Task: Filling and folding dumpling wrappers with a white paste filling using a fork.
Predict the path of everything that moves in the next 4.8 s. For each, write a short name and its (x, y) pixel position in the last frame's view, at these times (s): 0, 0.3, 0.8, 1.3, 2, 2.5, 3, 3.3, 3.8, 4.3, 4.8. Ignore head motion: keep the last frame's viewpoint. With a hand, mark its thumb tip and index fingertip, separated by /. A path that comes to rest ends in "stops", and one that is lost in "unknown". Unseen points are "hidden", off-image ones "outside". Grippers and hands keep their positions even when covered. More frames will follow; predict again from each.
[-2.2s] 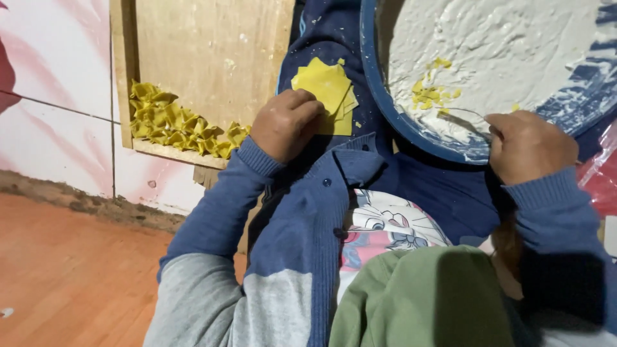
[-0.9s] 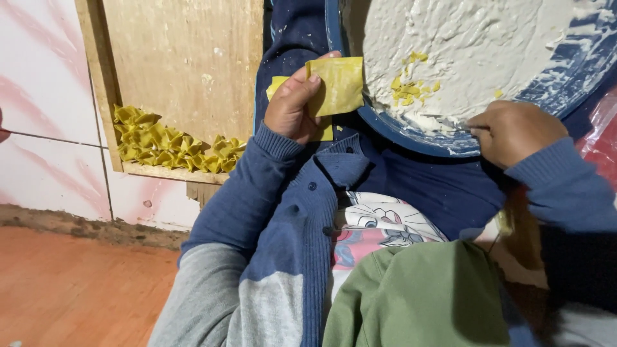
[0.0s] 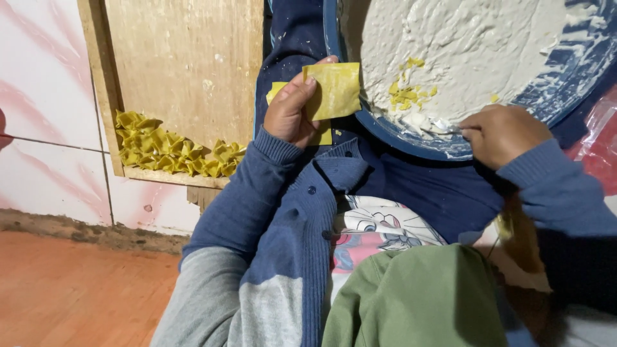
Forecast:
metal fork: (457, 128) (457, 135) (451, 122) (448, 116) (435, 128) (406, 123) (413, 133) (451, 119) (472, 110) (441, 99) (462, 87)
yellow dumpling wrapper: (333, 90) (331, 88) (325, 85) (325, 85) (324, 87) (368, 96) (365, 100) (341, 84) (359, 94) (372, 105) (363, 95)
left hand: (315, 84)/(332, 61) (311, 82)/(329, 60) (304, 74)/(327, 56) (301, 73)/(326, 58) (302, 76)/(325, 60) (338, 77)/(361, 70) (331, 88)/(353, 82) (308, 78)/(334, 73) (331, 81)/(365, 74) (352, 95)/(386, 85) (333, 81)/(361, 83)
right hand: (473, 132)/(464, 127) (471, 140)/(461, 132) (458, 123)/(452, 117) (465, 117)/(461, 113) (444, 134)/(438, 124) (406, 122)/(404, 114) (412, 128)/(411, 124) (458, 129)/(457, 113) (486, 114)/(477, 106) (447, 92)/(443, 98) (476, 79)/(471, 76)

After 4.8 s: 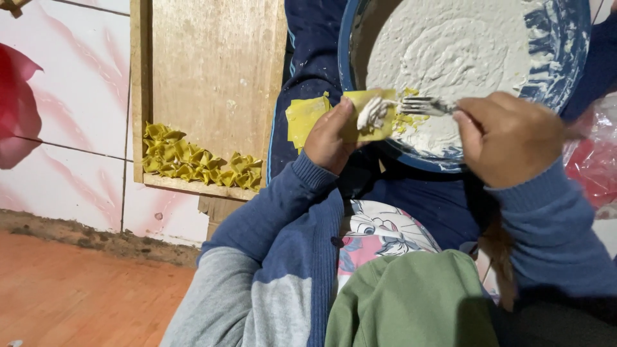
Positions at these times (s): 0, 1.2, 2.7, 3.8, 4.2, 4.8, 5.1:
metal fork: (457, 110) (426, 134) (442, 95) (441, 140) (451, 138) (405, 134) (414, 125)
yellow dumpling wrapper: (370, 115) (362, 107) (396, 132) (352, 100) stops
left hand: (344, 101)/(368, 105) (333, 100)/(360, 93) (340, 106)/(371, 101) (313, 92)/(342, 87) (316, 91)/(349, 77) (322, 93)/(355, 74) (317, 91)/(346, 72)
right hand: (469, 104)/(465, 101) (427, 136)/(425, 134) (447, 95)/(451, 77) (451, 142)/(450, 146) (470, 141)/(454, 134) (411, 139)/(404, 119) (430, 135)/(420, 121)

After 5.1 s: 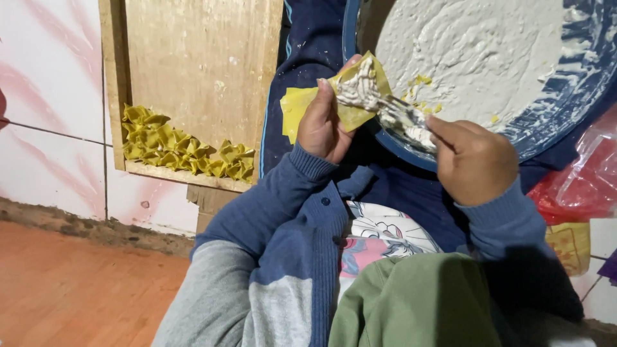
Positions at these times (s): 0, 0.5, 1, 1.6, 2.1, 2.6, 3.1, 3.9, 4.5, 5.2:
metal fork: (426, 123) (393, 134) (414, 117) (443, 123) (458, 113) (411, 135) (412, 137) (421, 126) (409, 137) (440, 116)
yellow dumpling wrapper: (360, 92) (360, 92) (362, 95) (359, 94) (364, 99) (376, 113) (373, 132) (388, 120) (385, 127) (390, 125)
left hand: (323, 82)/(355, 61) (325, 83)/(356, 62) (329, 82)/(362, 65) (319, 80)/(356, 62) (328, 83)/(363, 67) (337, 87)/(373, 83) (365, 97)/(398, 112) (376, 118)/(389, 102) (380, 132)/(384, 111) (375, 131)/(382, 110)
right hand: (442, 135)/(433, 120) (405, 146)/(393, 126) (434, 127)/(420, 111) (452, 129)/(449, 115) (474, 113)/(467, 104) (406, 125)/(401, 123) (393, 118)/(395, 112) (397, 117)/(402, 118) (390, 127)/(392, 123) (423, 132)/(423, 126)

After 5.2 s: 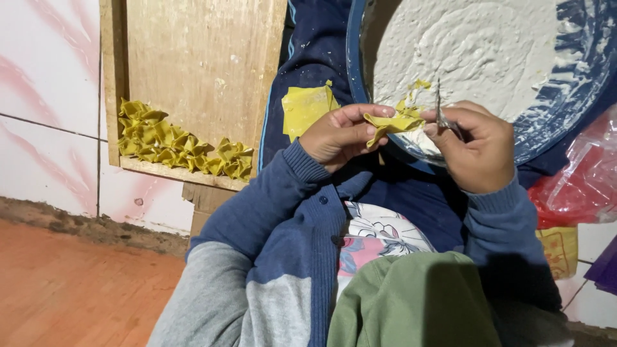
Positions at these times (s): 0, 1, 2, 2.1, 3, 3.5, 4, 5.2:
metal fork: (442, 118) (436, 108) (421, 126) (418, 125) (418, 135) (437, 110) (434, 103) (438, 104)
yellow dumpling wrapper: (391, 125) (392, 129) (395, 131) (394, 129) (395, 136) (361, 124) (233, 111) (164, 107)
left hand: (376, 132)/(383, 111) (379, 135)/(386, 117) (390, 142)/(391, 118) (392, 140)/(392, 114) (392, 149)/(393, 116) (357, 137)/(360, 107) (237, 113)/(228, 110) (161, 105)/(157, 110)
right hand: (424, 134)/(424, 127) (424, 118)/(423, 129) (401, 143)/(412, 139) (388, 150)/(409, 135) (412, 130)/(409, 128) (428, 131)/(431, 107) (431, 125)/(430, 111) (435, 122)/(433, 104)

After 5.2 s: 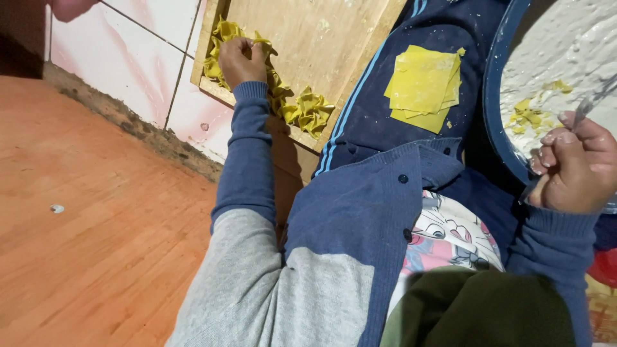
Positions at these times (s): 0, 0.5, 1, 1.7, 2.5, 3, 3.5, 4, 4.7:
metal fork: (578, 118) (585, 118) (576, 148) (571, 167) (552, 166) (548, 168) (513, 95) (549, 98) (537, 112)
yellow dumpling wrapper: (258, 47) (268, 60) stops
yellow dumpling wrapper: (422, 81) (422, 81) (424, 84) (422, 85) (423, 80) (426, 75) (456, 87) (474, 91) (471, 80)
yellow dumpling wrapper: hidden hidden hidden hidden hidden (450, 77) (476, 89) (462, 88) (428, 86)
left hand: (255, 45)/(250, 50) (400, 83)/(402, 73) (436, 121)/(440, 110) (434, 112)/(439, 108) (435, 100)/(435, 97) (438, 87)/(436, 90) (474, 99)/(471, 103) (440, 68)/(446, 69) (465, 60)/(494, 42)
right hand: (565, 137)/(572, 116) (591, 136)/(582, 118) (588, 170)/(588, 154) (600, 176)/(582, 163) (563, 174)/(557, 168) (559, 176)/(552, 164) (465, 110)/(493, 107) (513, 110)/(534, 103) (535, 131)/(544, 106)

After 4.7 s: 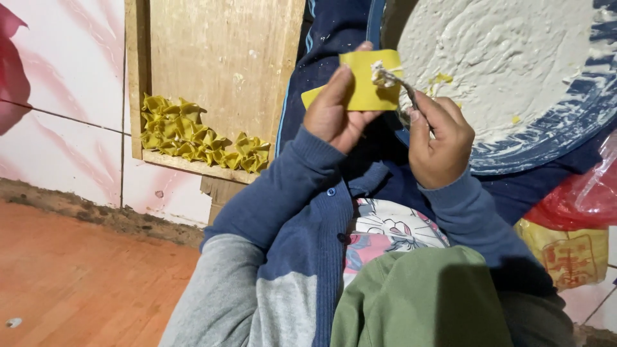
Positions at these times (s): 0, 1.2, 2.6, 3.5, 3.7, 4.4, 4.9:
metal fork: (413, 98) (493, 112) (458, 106) (467, 108) (457, 97) (454, 108) (452, 117)
yellow dumpling wrapper: (369, 81) (376, 70) (378, 75) (378, 78) (387, 90) (389, 83) (370, 69)
left hand: (346, 70)/(367, 48) (351, 63)/(373, 45) (346, 71)/(370, 71) (351, 74)/(377, 67) (367, 85)/(395, 75) (359, 77)/(383, 70) (340, 73)/(357, 58)
right hand: (418, 114)/(415, 93) (507, 116)/(500, 111) (470, 123)/(468, 108) (483, 120)/(472, 102) (485, 94)/(468, 99) (460, 121)/(457, 103) (458, 122)/(457, 116)

